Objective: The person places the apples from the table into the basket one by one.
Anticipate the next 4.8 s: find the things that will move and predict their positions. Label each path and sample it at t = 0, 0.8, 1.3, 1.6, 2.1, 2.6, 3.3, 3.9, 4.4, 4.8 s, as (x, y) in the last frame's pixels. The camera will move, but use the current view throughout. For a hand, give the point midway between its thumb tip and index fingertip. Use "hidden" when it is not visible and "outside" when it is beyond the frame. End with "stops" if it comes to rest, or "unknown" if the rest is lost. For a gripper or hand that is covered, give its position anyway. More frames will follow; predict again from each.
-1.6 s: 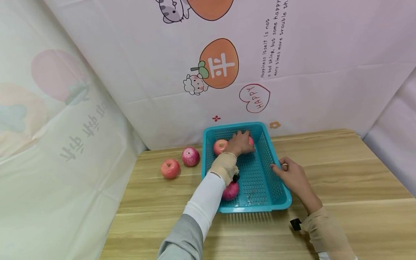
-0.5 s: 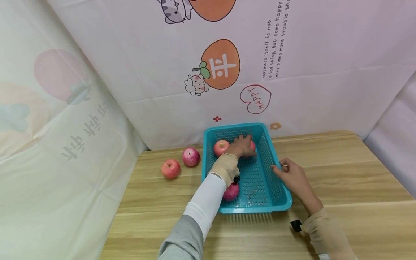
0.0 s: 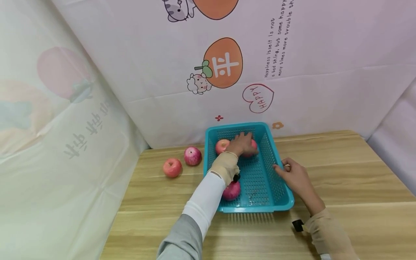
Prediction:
left hand: (259, 143) (255, 139) (252, 138) (251, 139) (247, 139) (243, 139) (238, 141) (232, 143) (225, 146) (220, 147)

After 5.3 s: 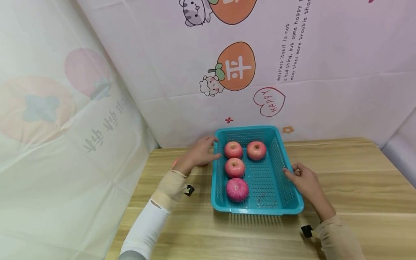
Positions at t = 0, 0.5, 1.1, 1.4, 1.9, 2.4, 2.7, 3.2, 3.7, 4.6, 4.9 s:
left hand: (224, 148) (212, 149) (202, 153) (198, 154) (191, 156) (190, 157) (191, 159) (193, 163) stops

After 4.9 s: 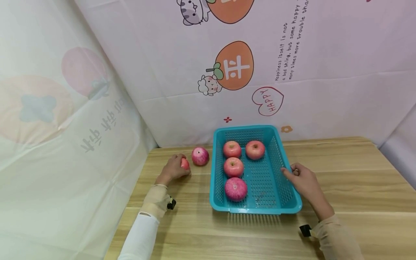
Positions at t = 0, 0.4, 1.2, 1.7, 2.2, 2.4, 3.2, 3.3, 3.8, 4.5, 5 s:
red apple: (181, 166) (182, 165) (181, 163) (180, 161) (180, 159) (181, 159) (183, 157) (184, 157) (186, 156) (187, 155) (189, 154)
left hand: (192, 165) (191, 165) (191, 162) (190, 159) (191, 158) (192, 158) (194, 157) (194, 157) (198, 156) (200, 155) (202, 154)

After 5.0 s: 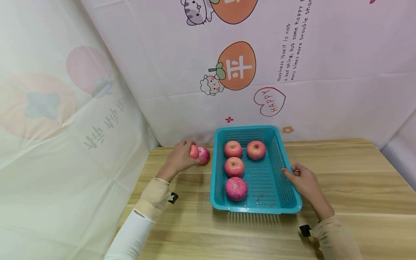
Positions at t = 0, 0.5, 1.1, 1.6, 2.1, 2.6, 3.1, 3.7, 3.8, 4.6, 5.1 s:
red apple: (190, 152) (192, 152) (195, 151) (199, 150) (203, 149) (206, 148) (211, 148) (217, 148) (218, 148) (226, 149) (229, 149)
left hand: (203, 153) (204, 151) (207, 151) (210, 150) (215, 149) (219, 149) (224, 147) (229, 149) (230, 149) (238, 149) (241, 149)

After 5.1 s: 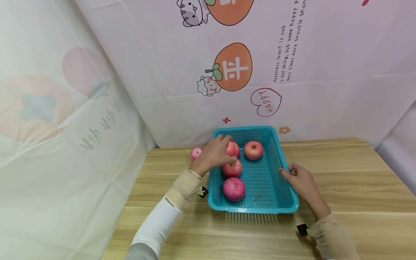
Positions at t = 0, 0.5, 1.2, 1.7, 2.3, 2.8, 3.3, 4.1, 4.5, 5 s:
red apple: (226, 149) (230, 150) (234, 152) (237, 153) (240, 154) (243, 154) (246, 155) (251, 158) (254, 159) (257, 161)
left hand: (238, 150) (241, 150) (245, 152) (248, 153) (251, 153) (254, 152) (257, 153) (263, 157) (266, 160) (269, 161)

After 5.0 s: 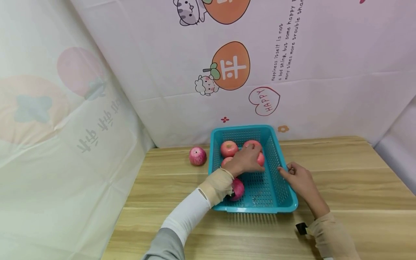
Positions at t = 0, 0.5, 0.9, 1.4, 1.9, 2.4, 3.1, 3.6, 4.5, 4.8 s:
left hand: (267, 160) (268, 161) (269, 163) (269, 165) (268, 165) (268, 166) (269, 166) (269, 165) (262, 161) (256, 158)

